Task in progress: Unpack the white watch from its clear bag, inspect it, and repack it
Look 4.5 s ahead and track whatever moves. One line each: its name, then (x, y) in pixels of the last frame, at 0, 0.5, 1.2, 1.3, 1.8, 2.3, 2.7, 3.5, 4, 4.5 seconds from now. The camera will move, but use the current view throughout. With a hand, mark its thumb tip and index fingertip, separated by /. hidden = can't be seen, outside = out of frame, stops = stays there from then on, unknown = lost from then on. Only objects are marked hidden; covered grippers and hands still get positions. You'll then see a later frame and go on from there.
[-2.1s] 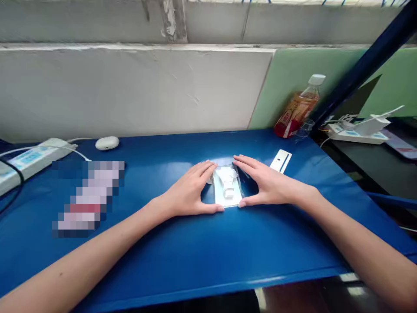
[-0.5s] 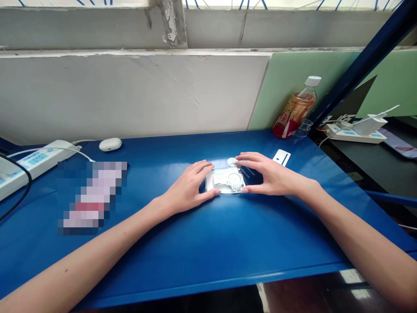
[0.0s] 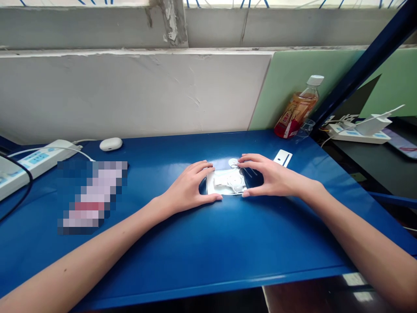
left hand: (223, 200)/(216, 170) (223, 200)/(218, 170) (223, 197)/(216, 168) (223, 198)/(216, 169) (224, 200)/(214, 168) (223, 198)/(212, 169) (216, 184)/(221, 173) (220, 195)/(218, 166) (223, 198)/(215, 167) (218, 199)/(212, 167)
right hand: (244, 198)/(237, 166) (245, 197)/(236, 164) (247, 196)/(238, 168) (247, 196)/(238, 168) (248, 198)/(239, 169) (246, 195)/(236, 162) (243, 183)/(232, 171) (241, 170)/(234, 165) (237, 195)/(228, 166) (239, 198)/(231, 165)

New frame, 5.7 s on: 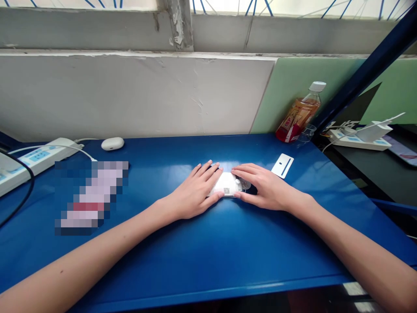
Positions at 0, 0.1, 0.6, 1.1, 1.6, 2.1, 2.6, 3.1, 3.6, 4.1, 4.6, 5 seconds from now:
white wristwatch: hidden hidden hidden hidden hidden hidden hidden (239, 176) (242, 177) (247, 177) (254, 174) (262, 164)
right hand: (235, 195)/(230, 176) (235, 193)/(229, 176) (238, 184)/(227, 176) (248, 182)/(231, 175) (240, 185)/(229, 177) (241, 188)/(233, 177) (237, 187)/(230, 176) (242, 181)/(235, 176) (251, 181)/(243, 173) (244, 185)/(238, 179) (252, 182)/(247, 175) (262, 167)/(258, 161)

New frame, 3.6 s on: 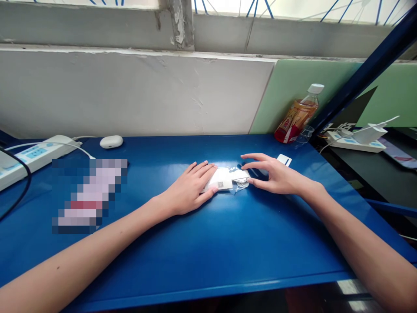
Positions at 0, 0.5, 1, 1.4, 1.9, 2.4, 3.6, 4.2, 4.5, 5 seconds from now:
white wristwatch: (240, 177) (246, 177) (253, 174) (260, 164) (260, 152) (243, 170) (224, 161) (227, 163) stops
clear plastic bag with white insert: (224, 180) (226, 182) (226, 183) (225, 182) (227, 185) (208, 170) stops
left hand: (218, 189)/(219, 170) (219, 193)/(220, 173) (219, 195)/(219, 173) (217, 195)/(219, 174) (221, 198)/(223, 173) (226, 186)/(229, 164) (239, 164)/(256, 188) (231, 171)/(248, 186) stops
right hand: (249, 181)/(241, 173) (242, 185)/(237, 179) (250, 181)/(246, 175) (261, 167)/(257, 162) (267, 155)/(264, 150) (242, 175)/(239, 169) (223, 123)/(197, 142) (234, 131)/(208, 145) (230, 136)/(208, 145) (230, 137)/(207, 148)

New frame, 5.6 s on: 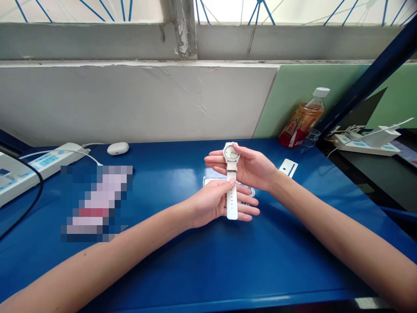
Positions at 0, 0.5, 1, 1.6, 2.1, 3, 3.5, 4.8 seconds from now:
left hand: (236, 180)/(253, 194) (237, 177)/(252, 186) (237, 179)/(254, 191) (237, 180)/(252, 192) (237, 182)/(254, 193) (239, 179)/(251, 192) (241, 179)/(255, 190) (245, 188)/(258, 191)
right hand: (231, 145)/(212, 154) (238, 140)/(215, 150) (237, 139)/(212, 151) (241, 135)/(213, 152) (242, 136)/(213, 152) (236, 145)/(216, 150) (233, 144)/(219, 149) (235, 138)/(213, 151)

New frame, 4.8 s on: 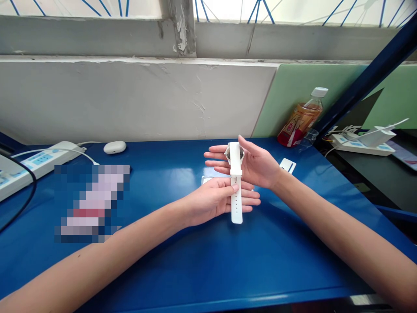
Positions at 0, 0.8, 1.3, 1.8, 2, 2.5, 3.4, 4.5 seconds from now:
white wristwatch: (235, 173) (236, 173) (236, 174) (237, 175) (236, 174) (236, 174) (250, 150) (237, 173)
left hand: (244, 187)/(257, 190) (245, 186)/(255, 190) (245, 188)/(254, 187) (245, 189)/(256, 190) (243, 188)/(255, 189) (240, 187)/(254, 189) (225, 162)/(244, 179) (243, 180)/(256, 193)
right hand: (234, 137)/(212, 150) (248, 127)/(214, 149) (249, 127)/(213, 150) (246, 129)/(214, 150) (246, 129)/(214, 149) (243, 134)/(213, 149) (262, 113)/(259, 128) (252, 119)/(214, 145)

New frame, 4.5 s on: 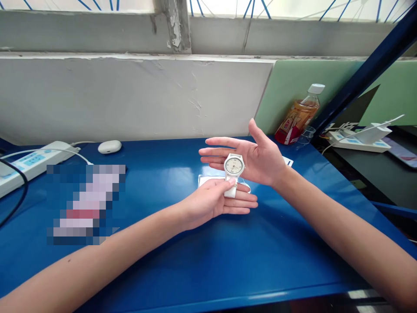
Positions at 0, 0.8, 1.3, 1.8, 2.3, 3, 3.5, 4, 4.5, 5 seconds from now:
white wristwatch: (233, 171) (234, 174) (233, 173) (217, 149) (238, 176) (239, 175) (243, 173) (237, 178) (235, 181) (233, 182)
clear plastic bag with white insert: (212, 178) (212, 178) (212, 178) (212, 178) (212, 178) (225, 188) (222, 181) (222, 184) stops
left hand: (239, 178)/(253, 191) (240, 182)/(256, 195) (239, 180)/(255, 191) (215, 160)/(218, 160) (221, 180)/(227, 177) (224, 199)/(218, 173) (218, 189)/(216, 172) (219, 194)/(220, 174) stops
right hand: (248, 116)/(209, 143) (242, 122)/(208, 155) (242, 122)/(207, 149) (252, 138)/(240, 139) (239, 179)/(233, 171) (250, 167)/(245, 169) (256, 166)/(252, 169) (245, 174)/(243, 175) (242, 178)/(237, 175) (240, 186)/(231, 186)

